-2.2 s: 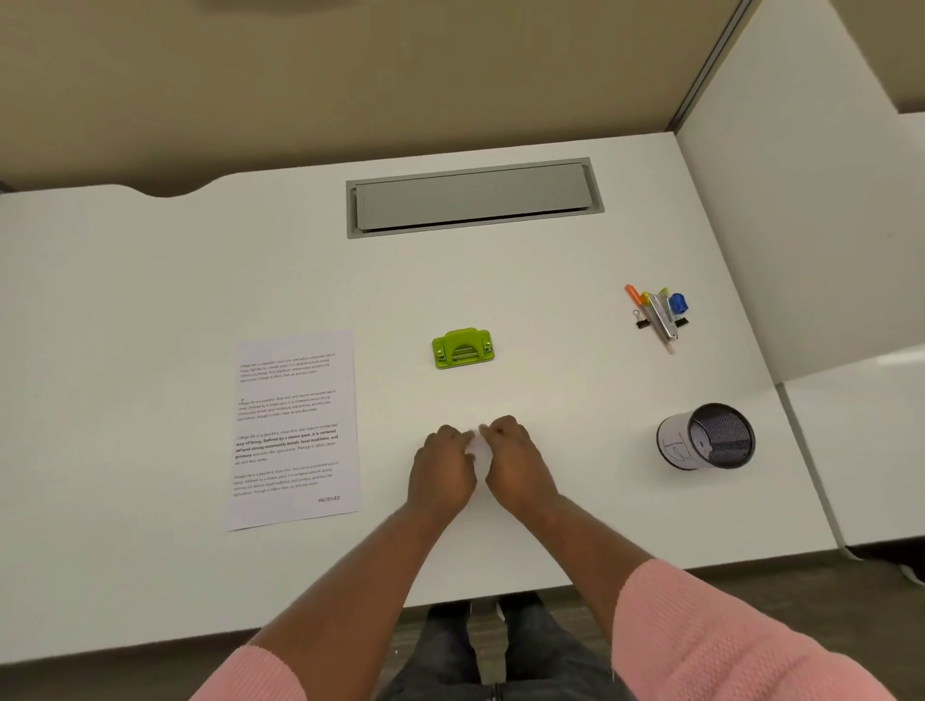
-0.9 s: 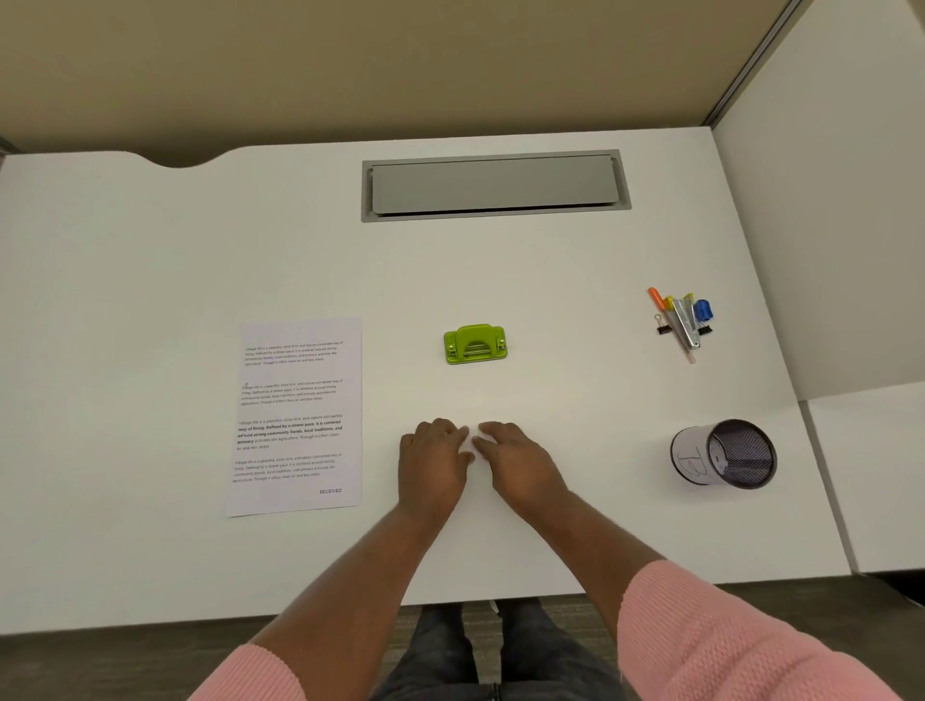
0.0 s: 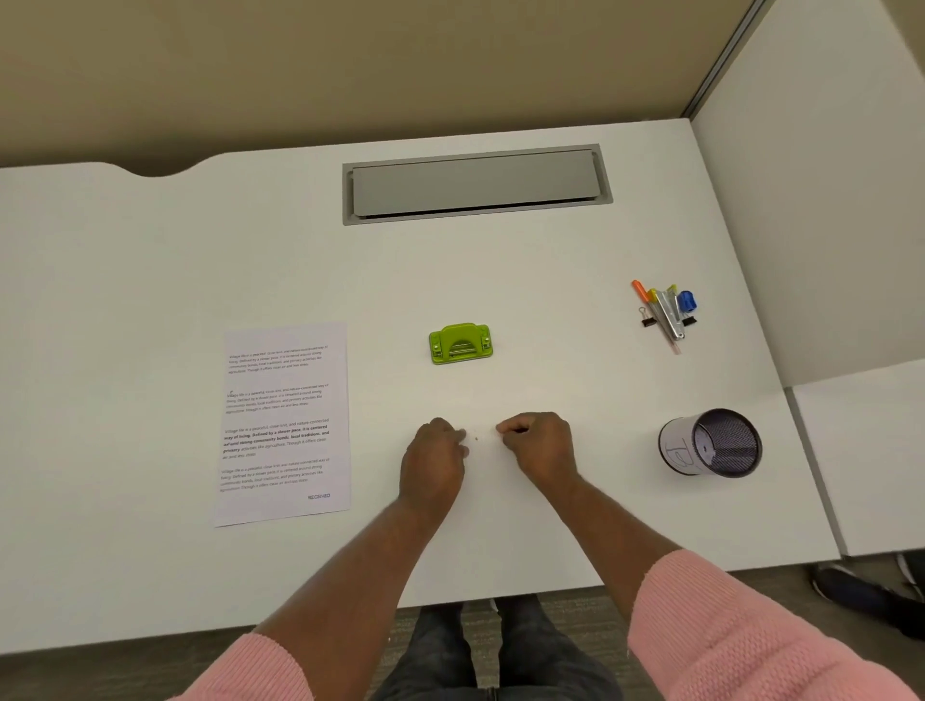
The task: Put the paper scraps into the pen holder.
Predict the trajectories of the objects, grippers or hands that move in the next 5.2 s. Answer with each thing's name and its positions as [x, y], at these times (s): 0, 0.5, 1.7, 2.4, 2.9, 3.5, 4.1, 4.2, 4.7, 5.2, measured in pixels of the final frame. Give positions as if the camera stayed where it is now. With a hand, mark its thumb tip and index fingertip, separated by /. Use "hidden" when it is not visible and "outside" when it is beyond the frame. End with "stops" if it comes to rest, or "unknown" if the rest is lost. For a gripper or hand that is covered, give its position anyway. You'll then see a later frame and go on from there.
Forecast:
small white paper scraps: hidden hidden [570, 440] [753, 429] [749, 434] [745, 438] hidden hidden hidden hidden
left hand: [456, 444]/[455, 442] [467, 444]/[469, 439] [558, 442]/[566, 446] [743, 435]/[752, 444] [731, 430]/[746, 434] [725, 433]/[736, 431] [727, 445]/[722, 407] [713, 448]/[711, 403] [603, 449]/[606, 390] [455, 472]/[442, 443]
right hand: [510, 439]/[498, 432] [512, 440]/[501, 434] [579, 452]/[572, 439] [770, 448]/[760, 433] [764, 448]/[755, 438] [766, 450]/[756, 440] [738, 449]/[749, 423] [727, 450]/[746, 417] [631, 445]/[661, 394] [540, 465]/[533, 436]

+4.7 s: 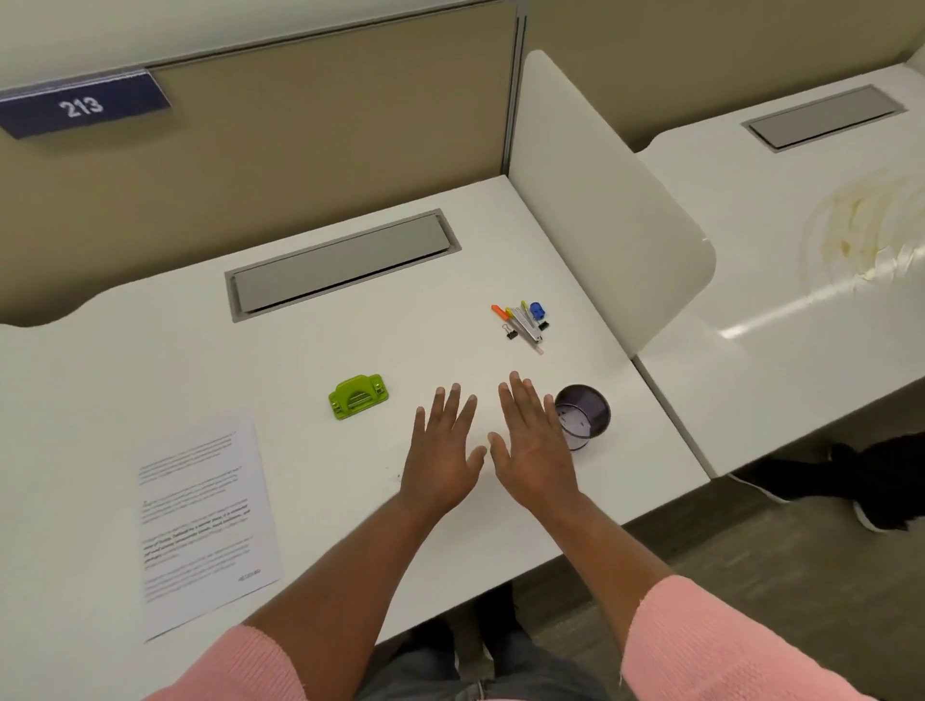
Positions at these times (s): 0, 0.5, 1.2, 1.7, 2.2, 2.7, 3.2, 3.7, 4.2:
small white paper scraps: [396, 476] [396, 476] [396, 476] [384, 476] hidden hidden hidden hidden [433, 472]
left hand: [481, 444]/[470, 395] [371, 508]/[355, 487] [377, 477]/[369, 486] [354, 474]/[363, 468] [351, 479]/[358, 463] [355, 492]/[362, 458] [377, 487]/[359, 454] stops
right hand: [498, 433]/[507, 384] [441, 477]/[432, 454] [403, 466]/[392, 456] [409, 496]/[390, 483] [415, 494]/[409, 500] [417, 492]/[407, 497] [410, 493]/[403, 498] [409, 497]/[394, 497] [430, 474]/[425, 468]

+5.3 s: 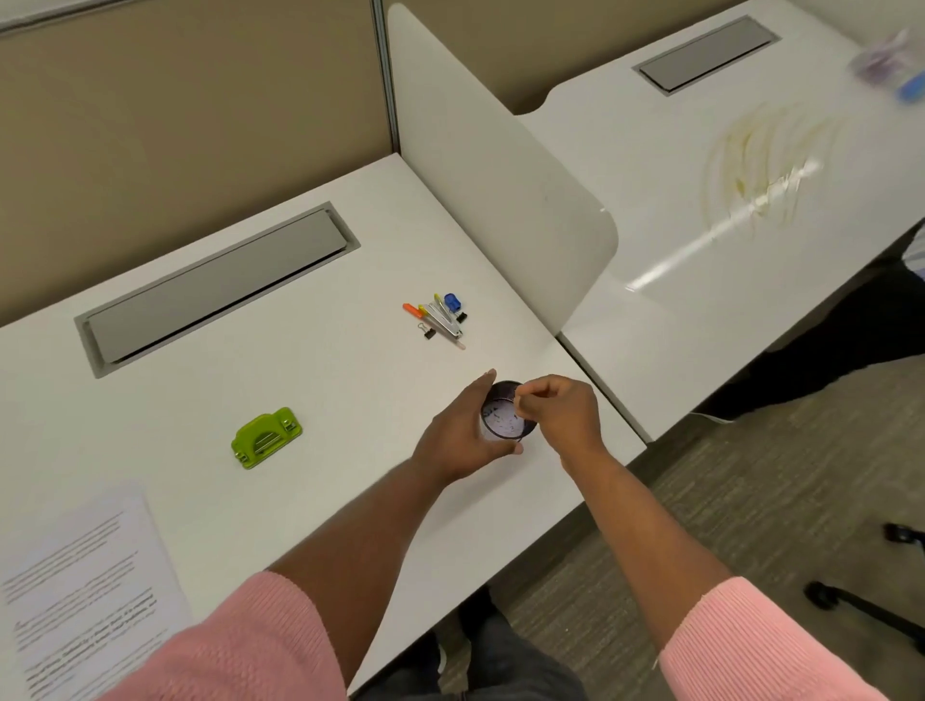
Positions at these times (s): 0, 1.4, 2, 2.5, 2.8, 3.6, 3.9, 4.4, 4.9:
tiny white paper scrap: hidden hidden hidden hidden [328, 533] [348, 501] [385, 463] [488, 395] [506, 399]
left hand: [525, 446]/[491, 373] [394, 484]/[355, 437] [306, 550]/[275, 513] [305, 550]/[274, 512] [306, 550]/[275, 513] [300, 536]/[275, 497] [342, 492]/[318, 448] [488, 430]/[465, 367] [516, 432]/[490, 372]
right hand: [523, 405]/[519, 397] [416, 453]/[406, 445] [348, 527]/[341, 517] [352, 519]/[345, 522] [342, 530]/[343, 533] [364, 503]/[351, 504] [393, 473]/[384, 465] [496, 400]/[494, 392] [516, 399]/[509, 399]

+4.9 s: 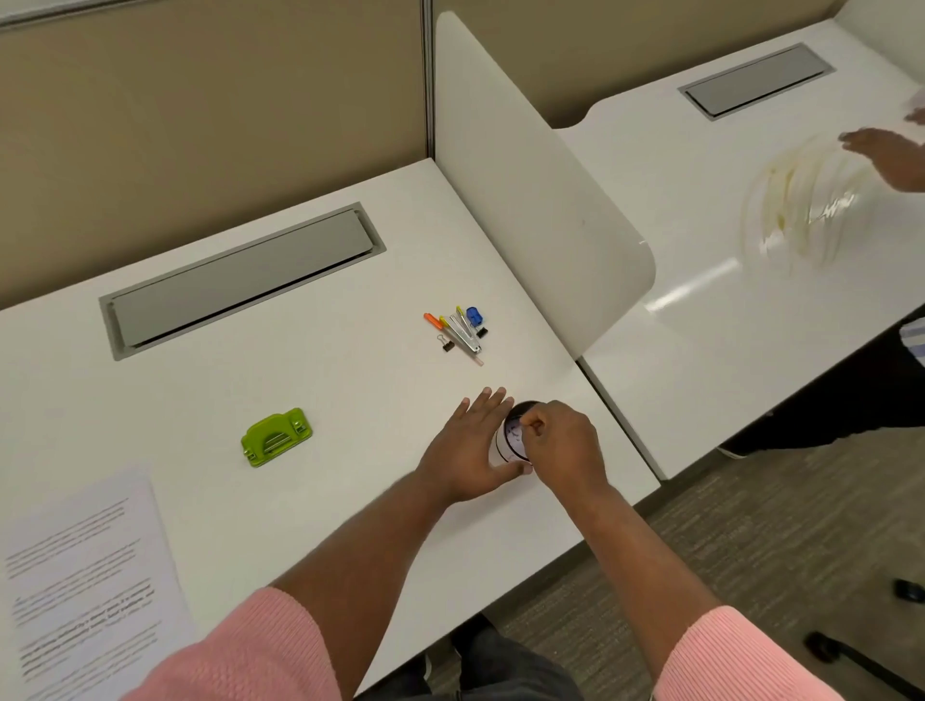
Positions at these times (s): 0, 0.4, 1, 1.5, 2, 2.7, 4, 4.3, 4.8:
left hand: [530, 460]/[508, 395] [533, 457]/[510, 392] [406, 503]/[364, 443] [316, 543]/[273, 503] [302, 547]/[271, 506] [300, 540]/[269, 499] [400, 492]/[373, 436] [502, 472]/[477, 401] [552, 461]/[524, 393]
right hand: [532, 426]/[525, 426] [528, 429]/[523, 412] [424, 479]/[431, 420] [368, 535]/[368, 492] [357, 529]/[357, 536] [370, 523]/[367, 526] [448, 485]/[449, 491] [522, 436]/[520, 442] [548, 417]/[543, 408]

